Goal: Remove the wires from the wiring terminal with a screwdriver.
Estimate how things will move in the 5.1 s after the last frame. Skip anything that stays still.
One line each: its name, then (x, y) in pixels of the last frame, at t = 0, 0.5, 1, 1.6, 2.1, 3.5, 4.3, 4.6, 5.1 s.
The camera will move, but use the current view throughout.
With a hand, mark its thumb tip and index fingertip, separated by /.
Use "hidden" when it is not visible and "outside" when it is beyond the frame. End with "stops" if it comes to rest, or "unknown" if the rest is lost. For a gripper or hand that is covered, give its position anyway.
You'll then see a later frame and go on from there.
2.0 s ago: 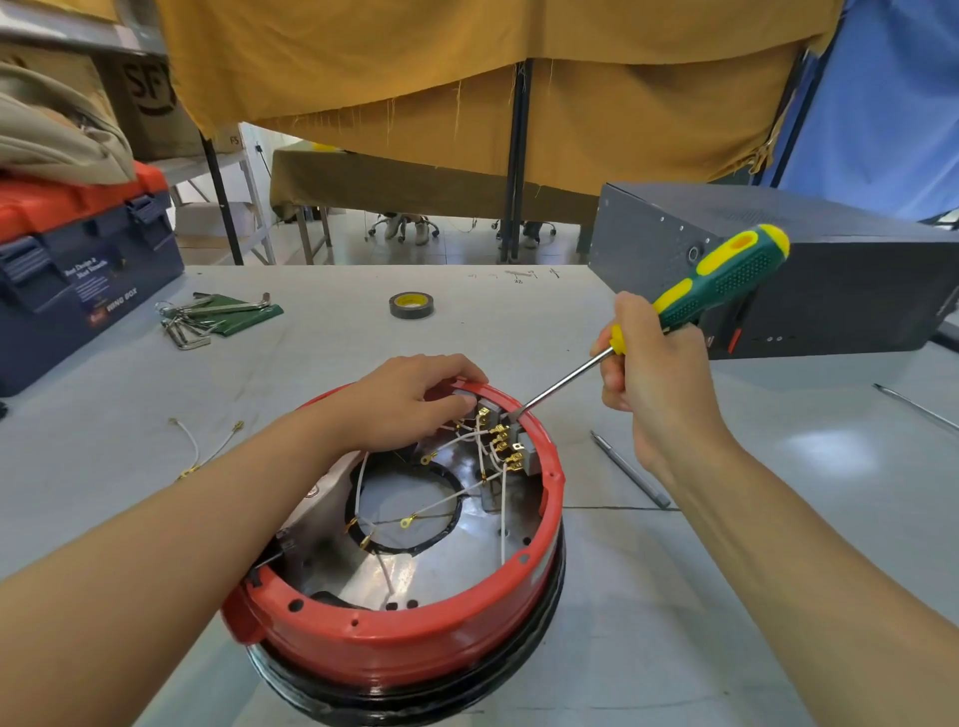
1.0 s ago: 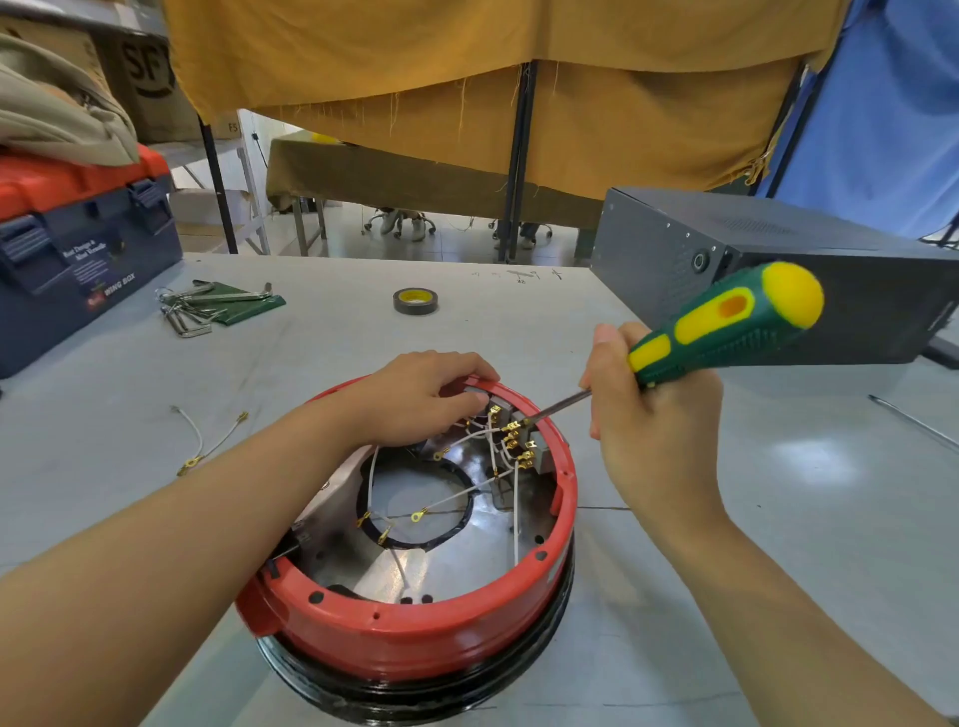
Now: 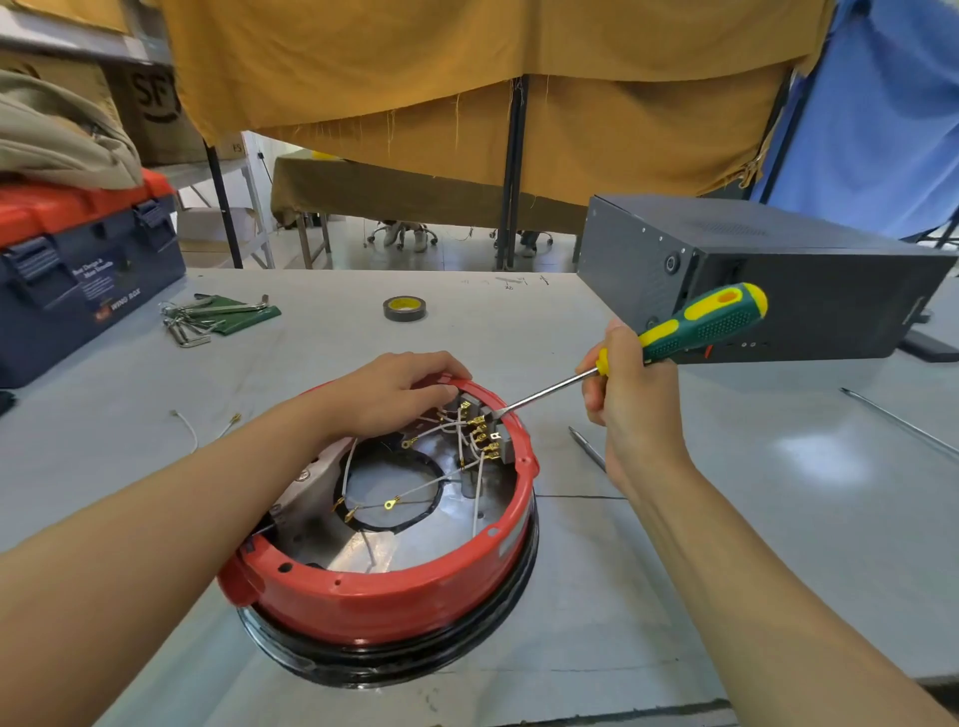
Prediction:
green and yellow screwdriver: (641, 345) (652, 349) (603, 351) (608, 358) (608, 361) (605, 361) (606, 363) (606, 363) (617, 355)
short white wire with brass terminals: (433, 430) (408, 439) (390, 473) (396, 476) (309, 363) hidden hidden hidden hidden
left hand: (455, 384)/(474, 377) (446, 377)/(465, 360) (390, 442)/(405, 446) (401, 461)/(402, 464) (318, 363)/(316, 349) (410, 457)/(411, 437) (409, 446)/(412, 443) (409, 445)/(416, 437) (430, 416)/(427, 388)
right hand: (608, 323)/(581, 372) (621, 322)/(588, 370) (582, 321)/(561, 363) (590, 325)/(569, 366) (586, 333)/(565, 372) (588, 330)/(563, 370) (589, 330)/(562, 370) (589, 329)/(560, 370) (602, 320)/(571, 364)

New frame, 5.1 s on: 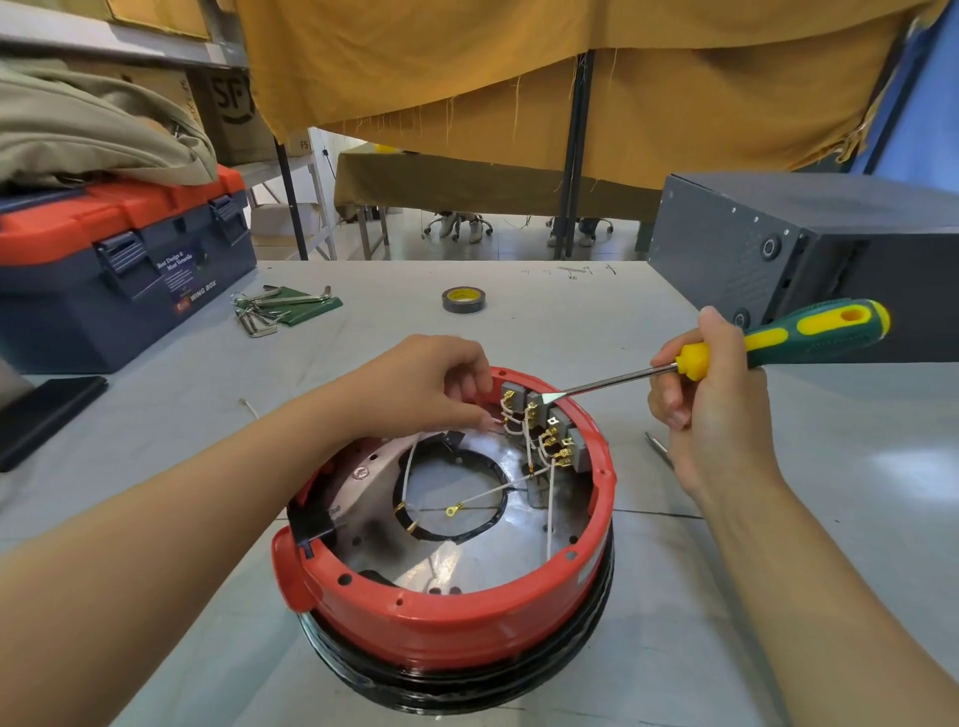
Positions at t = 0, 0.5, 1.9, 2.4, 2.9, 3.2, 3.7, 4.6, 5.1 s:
green and yellow screwdriver: (716, 355) (730, 347) (654, 281) (709, 300) (728, 326) (713, 323) (712, 311) (727, 324) (710, 301)
left hand: (494, 417)/(491, 386) (527, 449)/(532, 359) (544, 423)/(551, 364) (545, 432)/(551, 365) stops
right hand: (697, 314)/(659, 365) (708, 299)/(663, 362) (605, 266)/(603, 338) (664, 286)/(650, 334) (696, 289)/(657, 352) (676, 288)/(647, 353) (679, 289)/(653, 339) (688, 293)/(656, 357) (677, 282)/(651, 338)

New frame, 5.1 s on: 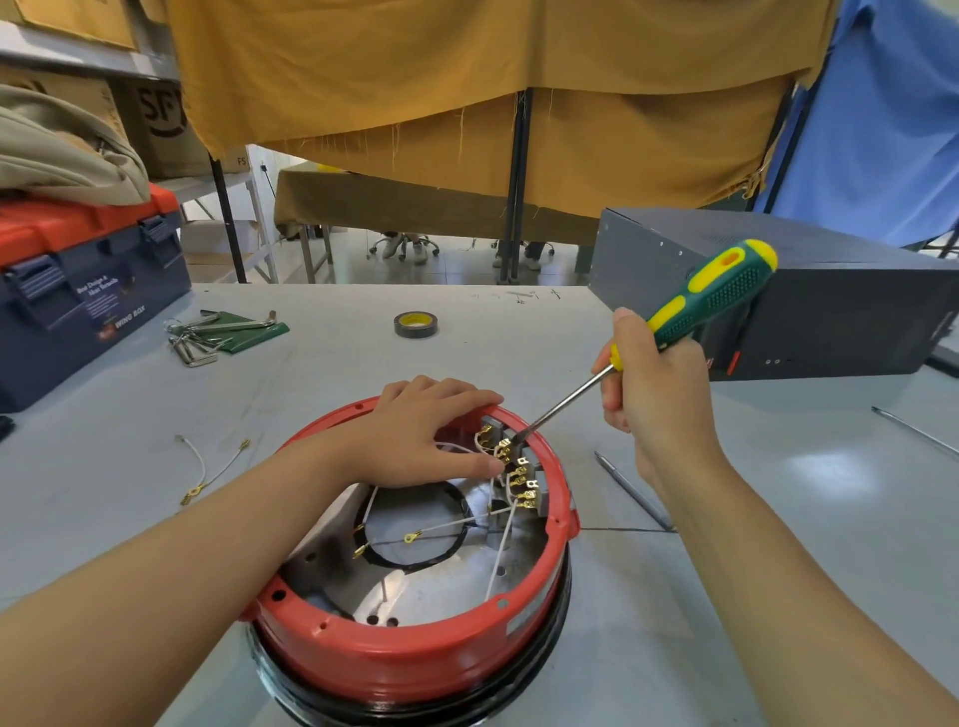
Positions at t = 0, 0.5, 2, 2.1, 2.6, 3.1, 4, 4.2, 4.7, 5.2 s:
green and yellow screwdriver: (647, 333) (643, 355) (653, 350) (655, 350) (658, 348) (666, 337) (643, 335) (633, 333) (616, 338) (673, 354)
round red and black appliance base: (411, 562) (412, 560) (418, 536) (418, 534) (424, 529) (413, 530) (415, 535) stops
left hand: (498, 458)/(506, 394) (498, 458)/(506, 392) (499, 424)/(481, 427) (484, 393)/(474, 393) (486, 407)/(505, 384) (487, 423)/(531, 396) (501, 444)/(498, 466) stops
right hand: (618, 314)/(597, 366) (613, 332)/(599, 382) (625, 315)/(609, 368) (627, 317)/(612, 368) (629, 315)/(614, 367) (626, 305)/(611, 356) (592, 308)/(611, 384) (579, 308)/(599, 385) (567, 309)/(584, 386) (639, 329)/(641, 381)

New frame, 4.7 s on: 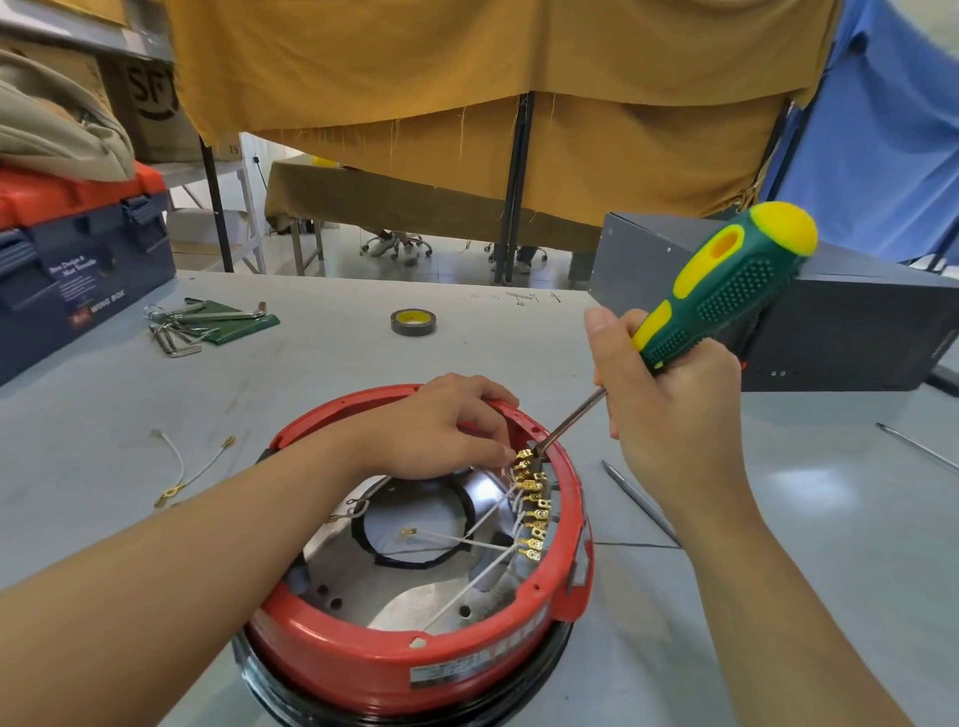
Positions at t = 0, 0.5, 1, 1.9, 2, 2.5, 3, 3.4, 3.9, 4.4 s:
green and yellow screwdriver: (652, 339) (701, 360) (696, 372) (628, 399) (617, 405) (619, 405) (641, 398) (701, 385) (655, 402) (660, 405)
short white wire with brass terminals: (490, 511) (489, 512) (489, 515) (227, 437) (179, 496) (126, 595) hidden hidden hidden hidden
left hand: (516, 454)/(512, 475) (515, 454)/(513, 476) (510, 458)/(505, 478) (220, 392)/(219, 411) (169, 443)/(164, 463) (133, 520)/(96, 550) (439, 460)/(452, 376) (477, 466)/(483, 388) (487, 455)/(452, 392) (493, 469)/(509, 389)
right hand: (602, 304)/(609, 390) (664, 332)/(667, 387) (661, 341)/(654, 399) (587, 356)/(572, 400) (578, 359)/(561, 408) (583, 360)/(562, 408) (600, 355)/(586, 400) (652, 351)/(655, 402) (604, 366)/(611, 418) (602, 371)/(617, 421)

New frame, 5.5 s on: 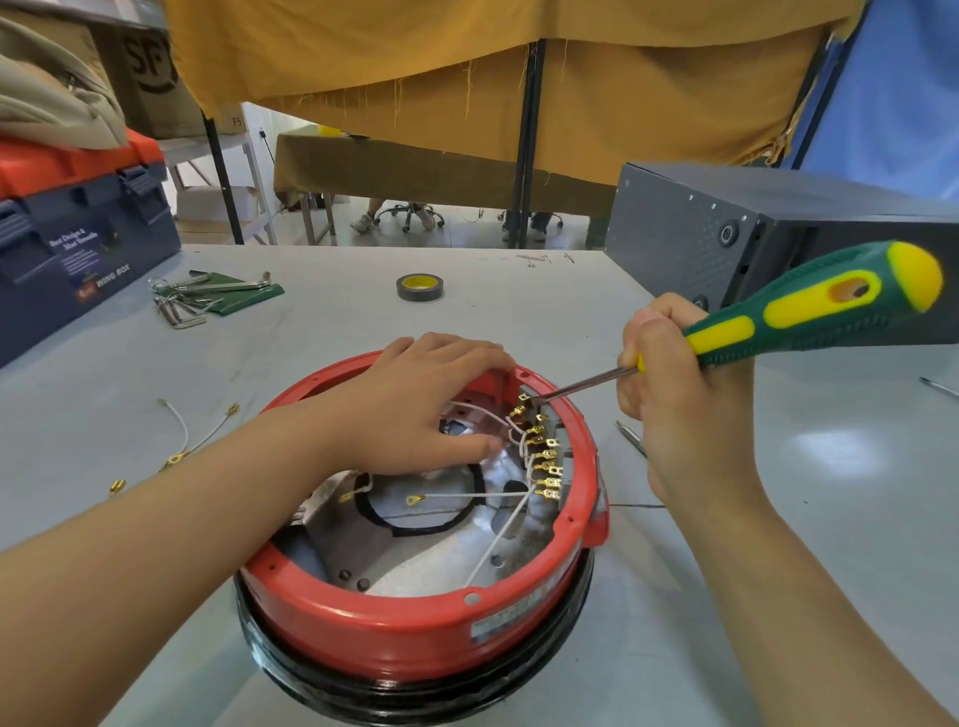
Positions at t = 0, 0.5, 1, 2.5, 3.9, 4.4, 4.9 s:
green and yellow screwdriver: (695, 345) (679, 364) (685, 358) (736, 340) (700, 362) (714, 341) (680, 348)
left hand: (503, 438)/(521, 361) (502, 434)/(535, 383) (500, 438)/(529, 390) (500, 436)/(518, 439) (519, 429)/(534, 346) stops
right hand: (630, 317)/(631, 364) (616, 327)/(626, 377) (613, 326)/(627, 378) (672, 309)/(675, 363) (636, 328)/(648, 379) (648, 319)/(650, 364) (614, 337)/(629, 383)

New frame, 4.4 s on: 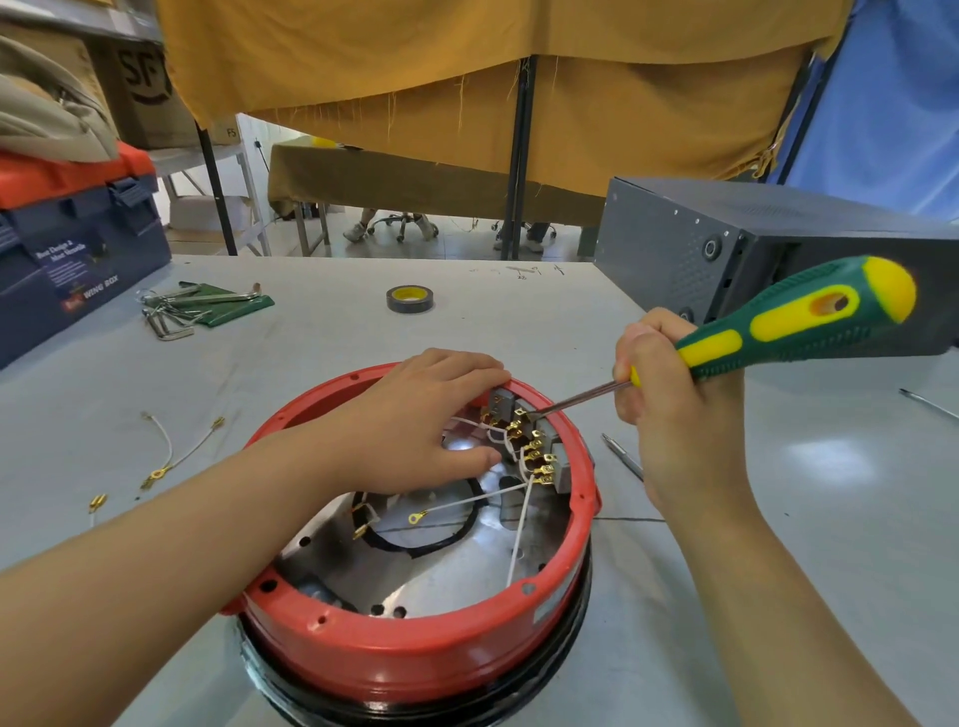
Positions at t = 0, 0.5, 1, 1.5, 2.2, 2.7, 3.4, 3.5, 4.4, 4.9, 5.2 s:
green and yellow screwdriver: (689, 358) (658, 365) (721, 353) (744, 348) (700, 363) (656, 391) (670, 366) (671, 370) (674, 369) (679, 365) (652, 365)
left hand: (505, 448)/(521, 362) (504, 445)/(521, 361) (493, 445)/(508, 410) (490, 438)/(517, 363) (498, 426)/(480, 365) (495, 431)/(497, 359) (502, 442)/(501, 363) stops
right hand: (626, 336)/(629, 381) (593, 354)/(608, 399) (655, 330)/(662, 376) (688, 301)/(673, 371) (636, 320)/(647, 366) (593, 346)/(613, 389) (615, 340)/(627, 376) (616, 340)/(627, 380) (619, 345)/(633, 379) (622, 339)/(640, 376) (592, 356)/(608, 390)

